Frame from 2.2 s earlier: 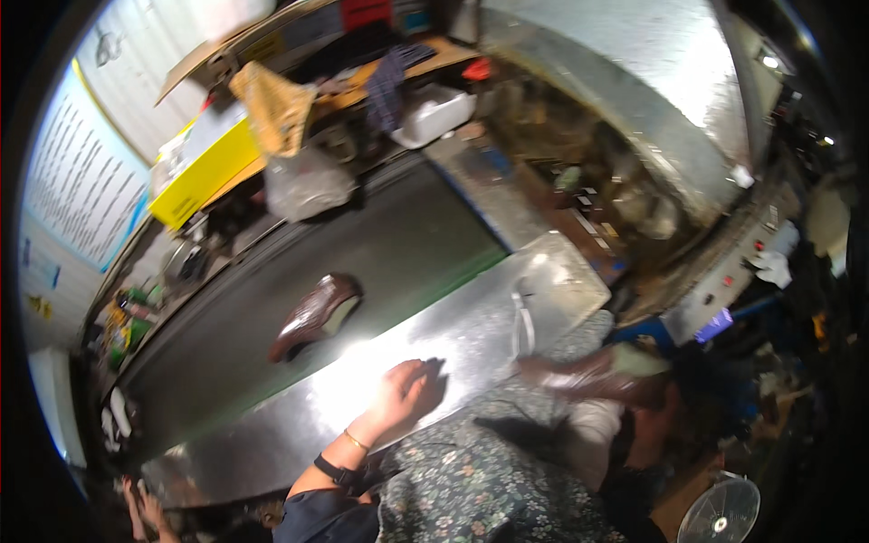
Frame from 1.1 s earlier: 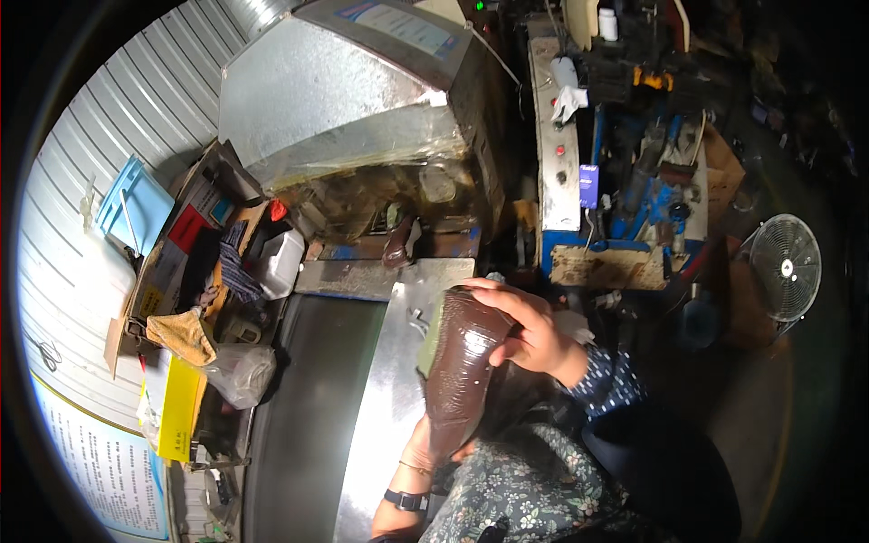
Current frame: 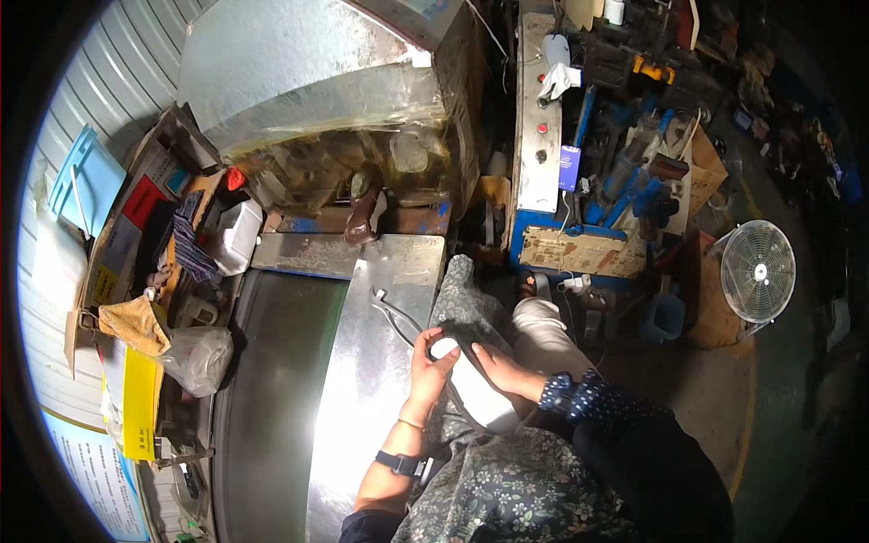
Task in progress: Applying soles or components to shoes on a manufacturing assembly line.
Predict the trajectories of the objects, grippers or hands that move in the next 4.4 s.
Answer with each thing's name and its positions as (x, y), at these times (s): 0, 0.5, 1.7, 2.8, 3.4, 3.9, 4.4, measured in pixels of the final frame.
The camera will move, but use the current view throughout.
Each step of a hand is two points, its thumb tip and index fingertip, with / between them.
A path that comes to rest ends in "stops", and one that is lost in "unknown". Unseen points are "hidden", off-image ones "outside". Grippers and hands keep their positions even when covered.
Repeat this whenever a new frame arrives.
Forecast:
brown leather shoe on a last: (475, 384) (476, 378) (499, 324) (679, 107) (669, 111) (658, 93) hidden
left hand: (457, 350)/(442, 330) (460, 347)/(449, 321) (441, 341)/(442, 323) (469, 378)/(466, 358) (473, 380)/(466, 360) (477, 381)/(472, 363) (485, 374)/(479, 356)
right hand: (473, 344)/(469, 349) (482, 374)/(483, 350) (497, 337)/(493, 289) (674, 143)/(674, 109) (646, 149)/(653, 113) (644, 126)/(645, 95) unknown

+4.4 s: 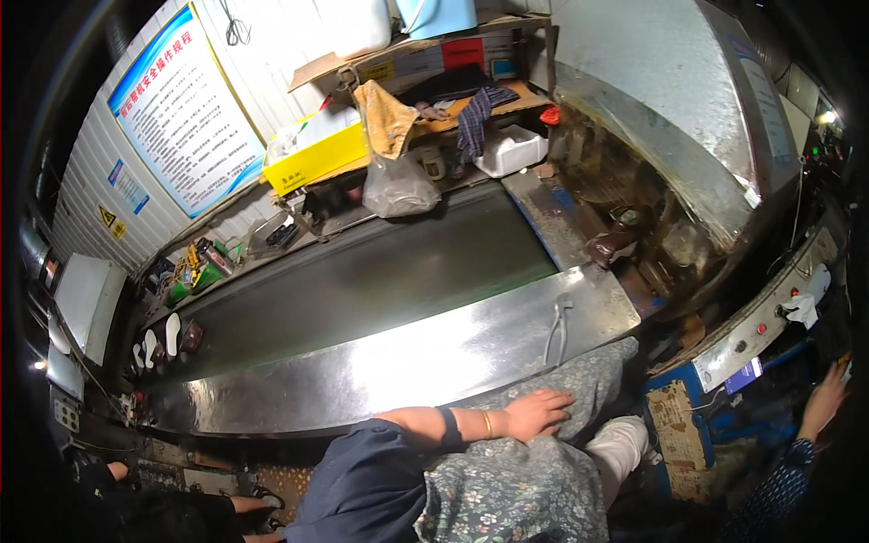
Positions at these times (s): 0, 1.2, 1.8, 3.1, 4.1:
brown leather shoe on a last: hidden hidden hidden (723, 411) (572, 434)
left hand: (553, 430)/(566, 416) (551, 434)/(568, 418) (541, 422)/(556, 411) (603, 359)/(611, 358) (590, 381)/(601, 390)

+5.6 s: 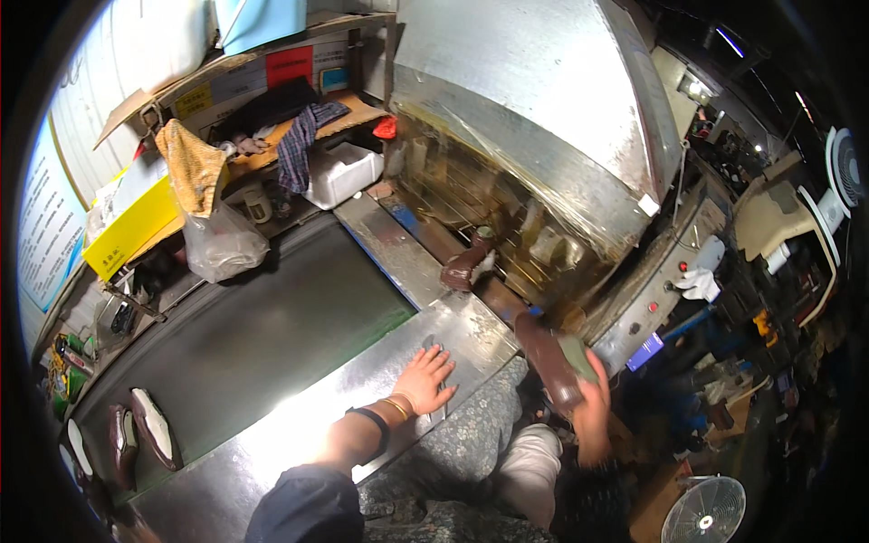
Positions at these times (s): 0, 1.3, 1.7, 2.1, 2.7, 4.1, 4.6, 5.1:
brown leather shoe on a last: (557, 361) (513, 289) stops
brown leather shoe on a last: (155, 428) (149, 417) (237, 405) (486, 537) (503, 504) (499, 487) (489, 492) (518, 513)
left hand: (453, 388)/(453, 362) (172, 426)/(153, 431) (247, 408)/(258, 408) (488, 470)/(472, 405) (484, 445)/(482, 404) (442, 413)/(453, 409) (473, 392)/(480, 395) (450, 402)/(454, 388)
right hand: (583, 383)/(586, 353) (431, 463)/(426, 455) (435, 429)/(432, 417) (500, 442)/(507, 428) (500, 459)/(498, 458) (479, 456)/(489, 442) (492, 394)/(492, 389) (456, 495)/(482, 447)

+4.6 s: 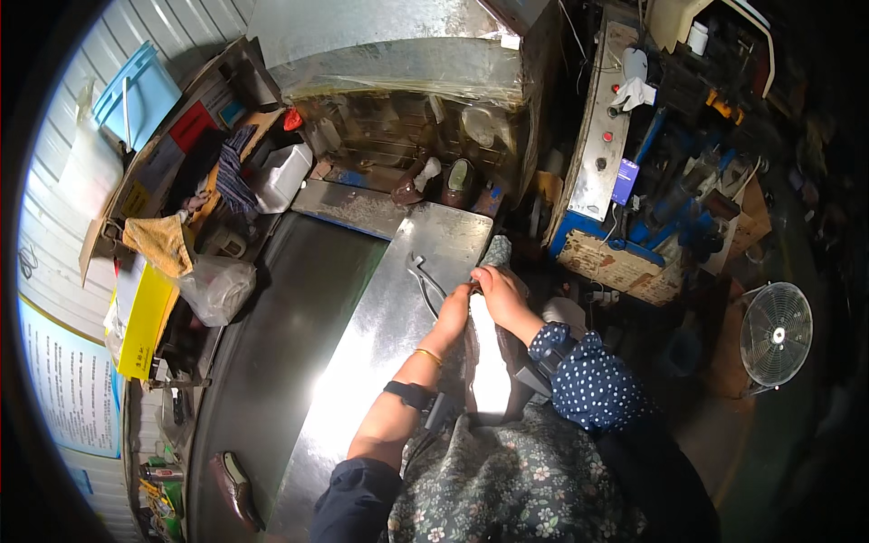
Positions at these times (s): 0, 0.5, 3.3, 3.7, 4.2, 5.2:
brown leather shoe on a last: (489, 353) (492, 348) hidden hidden (735, 181) (735, 181)
brown leather shoe on a last: (236, 490) (236, 490) (243, 459) (241, 448) (454, 364) (489, 387)
left hand: (466, 287)/(477, 288) (446, 303)/(449, 292) (258, 486)/(251, 503) (261, 460)/(261, 461) (414, 379)/(445, 357) (496, 340)/(508, 335)
right hand: (478, 278)/(479, 275) (493, 385)/(495, 330) (627, 355)/(629, 348) (593, 290)/(590, 283) (491, 309)/(489, 268) (506, 400)/(506, 356)

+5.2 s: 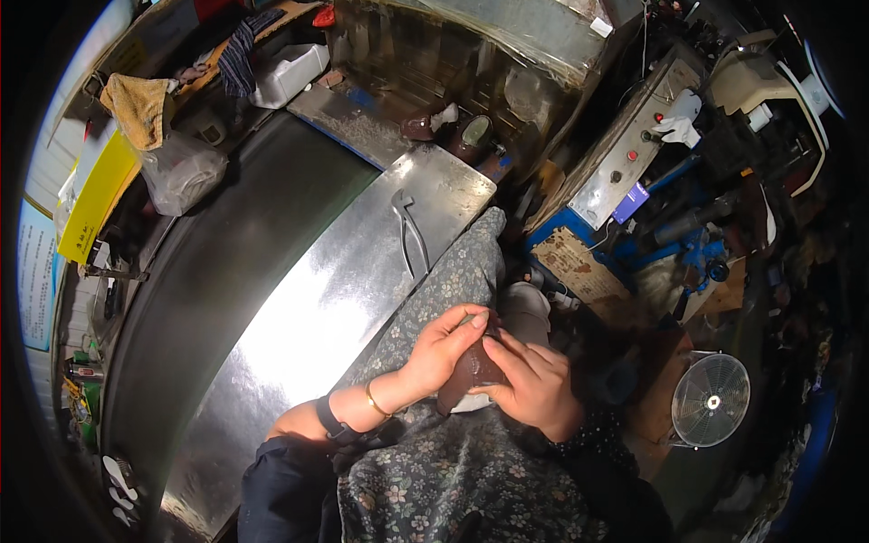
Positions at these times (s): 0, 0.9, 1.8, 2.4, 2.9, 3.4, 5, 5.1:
brown leather shoe on a last: (763, 217) (763, 217) (763, 217) (763, 217) (763, 217) (754, 227) (524, 209) (521, 185)
brown leather shoe on a last: (474, 372) (461, 344) (434, 319) (451, 331) (450, 309) (340, 254) (343, 249) (347, 246)
left hand: (479, 314)/(491, 311) (465, 304)/(459, 276) (431, 276)/(410, 280) (467, 242)/(455, 255) (441, 348)/(430, 301) (352, 330)/(341, 293) (333, 299)/(322, 280) (338, 297)/(322, 276)
right hand: (474, 384)/(490, 337) (481, 313)/(464, 332) (446, 308)/(470, 289) (472, 241)/(469, 244) (488, 218)/(466, 228) (723, 232)/(747, 225) (550, 243)/(550, 227) (534, 202)/(538, 189)

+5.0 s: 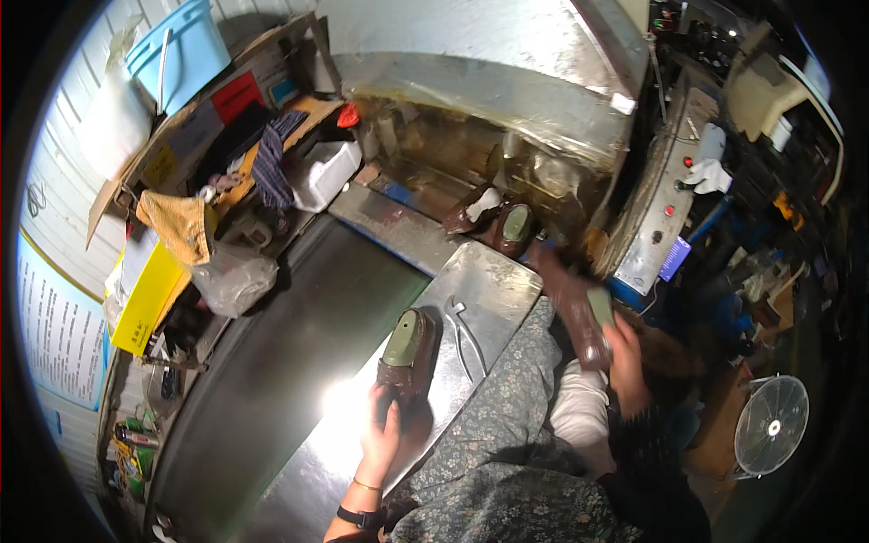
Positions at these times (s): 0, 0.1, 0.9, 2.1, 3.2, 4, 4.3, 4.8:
brown leather shoe on a last: (576, 307) (571, 279) (535, 239) stops
brown leather shoe on a last: (405, 358) (408, 355) (489, 365) (795, 288) (784, 254) (794, 234) stops
left hand: (398, 404)/(386, 387) (403, 402)/(386, 383) (472, 400)/(435, 356) (492, 442)/(500, 426) (496, 431)/(502, 421) outside unknown
right hand: (603, 333)/(602, 315) (585, 291)/(588, 275) (517, 392)/(494, 370) (777, 314)/(796, 284) (768, 270)/(783, 246) (780, 247)/(794, 227) (779, 245)/(792, 226) (780, 240)/(793, 224)

